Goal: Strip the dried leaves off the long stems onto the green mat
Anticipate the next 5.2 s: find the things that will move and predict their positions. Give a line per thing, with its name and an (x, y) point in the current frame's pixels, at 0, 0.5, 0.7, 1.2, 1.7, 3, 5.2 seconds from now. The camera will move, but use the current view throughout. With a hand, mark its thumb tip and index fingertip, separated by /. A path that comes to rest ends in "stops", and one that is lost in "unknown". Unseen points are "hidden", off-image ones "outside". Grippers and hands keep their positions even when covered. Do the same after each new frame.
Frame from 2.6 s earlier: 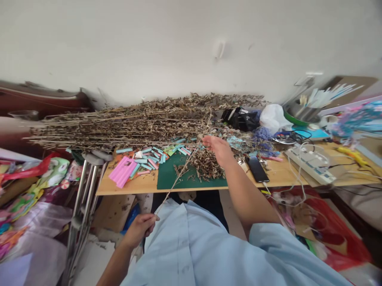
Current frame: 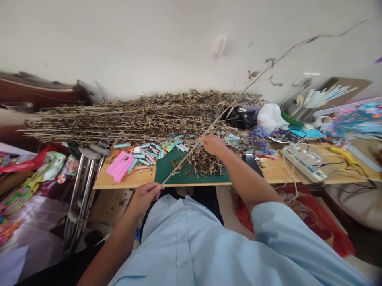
long dried stem with a thin curved tip: (212, 126) (212, 124) (211, 127) (202, 136) (209, 135) (203, 137) (191, 146)
left hand: (161, 187)/(163, 190) (162, 187)/(164, 191) (163, 188)/(164, 193) (166, 179)/(167, 184) (169, 175)/(170, 181) (164, 180)/(162, 188) (158, 191)/(156, 199)
right hand: (202, 143)/(198, 141) (190, 132)/(190, 130) (192, 133)/(190, 132) (201, 128)/(199, 125) (229, 114)/(228, 108) (215, 136)/(214, 137) (214, 140)/(211, 137)

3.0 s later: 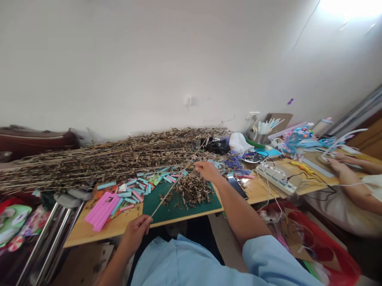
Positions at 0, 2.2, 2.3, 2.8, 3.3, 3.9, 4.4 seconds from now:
long dried stem with a thin curved tip: (186, 167) (178, 176) (178, 176) (182, 178) (175, 174) (180, 164) (182, 164)
left hand: (152, 217)/(150, 228) (146, 232)/(144, 245) (146, 232)/(144, 244) (149, 231)/(147, 244) (145, 227)/(145, 236) (144, 215)/(146, 220) (155, 212)/(154, 219)
right hand: (196, 165)/(196, 166) (197, 168)/(195, 166) (197, 162)/(195, 157) (206, 143)/(207, 147) (211, 149)/(210, 154) (188, 169)/(186, 163) (184, 161)/(184, 162)

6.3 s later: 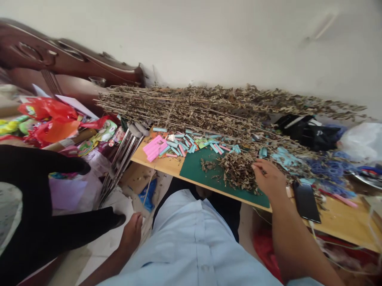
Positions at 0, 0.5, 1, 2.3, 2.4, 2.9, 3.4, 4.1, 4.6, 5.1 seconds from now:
long dried stem with a leafy top: hidden hidden hidden (215, 111) (216, 99) (309, 1) (244, 135) (245, 130) (246, 136) (242, 153)
right hand: (254, 166)/(253, 164) (254, 160)/(253, 158) (251, 156)/(249, 152) (218, 179)/(219, 175) (219, 180)/(219, 175) (220, 180)/(219, 175) (221, 180)/(220, 176) (237, 170)/(235, 166) (242, 169)/(240, 163) (244, 152)/(243, 149)

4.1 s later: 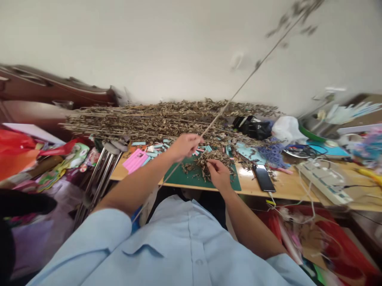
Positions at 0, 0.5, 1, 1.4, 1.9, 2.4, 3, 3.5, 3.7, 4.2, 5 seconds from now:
long dried stem with a leafy top: (206, 131) (211, 137) (211, 150) (206, 153) (203, 150) (204, 154) (209, 154) (210, 158) (210, 157) (203, 158) (200, 155)
left hand: (203, 142)/(203, 144) (180, 188)/(178, 191) (175, 197)/(174, 200) (180, 188)/(180, 192) (176, 191)/(175, 196) (174, 195)/(172, 200) (172, 197)/(172, 201) (171, 199)/(171, 204) (171, 198)/(171, 203) (169, 198)/(168, 204) (164, 200)/(163, 206)
right hand: (209, 164)/(208, 162) (213, 162)/(211, 159) (211, 148)/(211, 147) (200, 158)/(201, 159) (218, 154)/(220, 149) (219, 158)/(220, 151) (223, 144)/(220, 144) (221, 146)/(222, 148) (223, 145)/(223, 147) (224, 151)/(224, 148) (228, 143)/(230, 146)

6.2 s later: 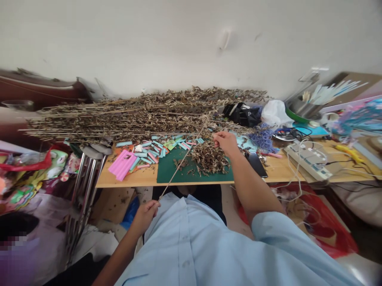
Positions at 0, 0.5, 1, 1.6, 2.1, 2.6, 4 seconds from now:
right hand: (213, 136)/(213, 138) (197, 148)/(195, 150) (211, 142)/(209, 143) (210, 138)/(210, 139) (209, 137)/(210, 137) (219, 134)/(218, 135) (215, 133)/(209, 135)

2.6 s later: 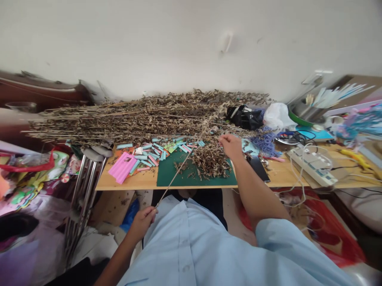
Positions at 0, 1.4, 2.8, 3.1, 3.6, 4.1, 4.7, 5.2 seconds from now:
long dried stem with a leafy top: (189, 154) (196, 153) (198, 154) (201, 155) (202, 157) (196, 155) (191, 153) (196, 154)
left hand: (157, 210)/(157, 215) (158, 214)/(157, 218) (157, 217)/(156, 219) stops
right hand: (220, 138)/(219, 139) (216, 137)/(210, 139) (215, 140)/(215, 135) (213, 137)/(216, 140) (218, 136)/(219, 138) (219, 140)/(219, 142) (213, 141)/(212, 138) (206, 140)/(208, 141)

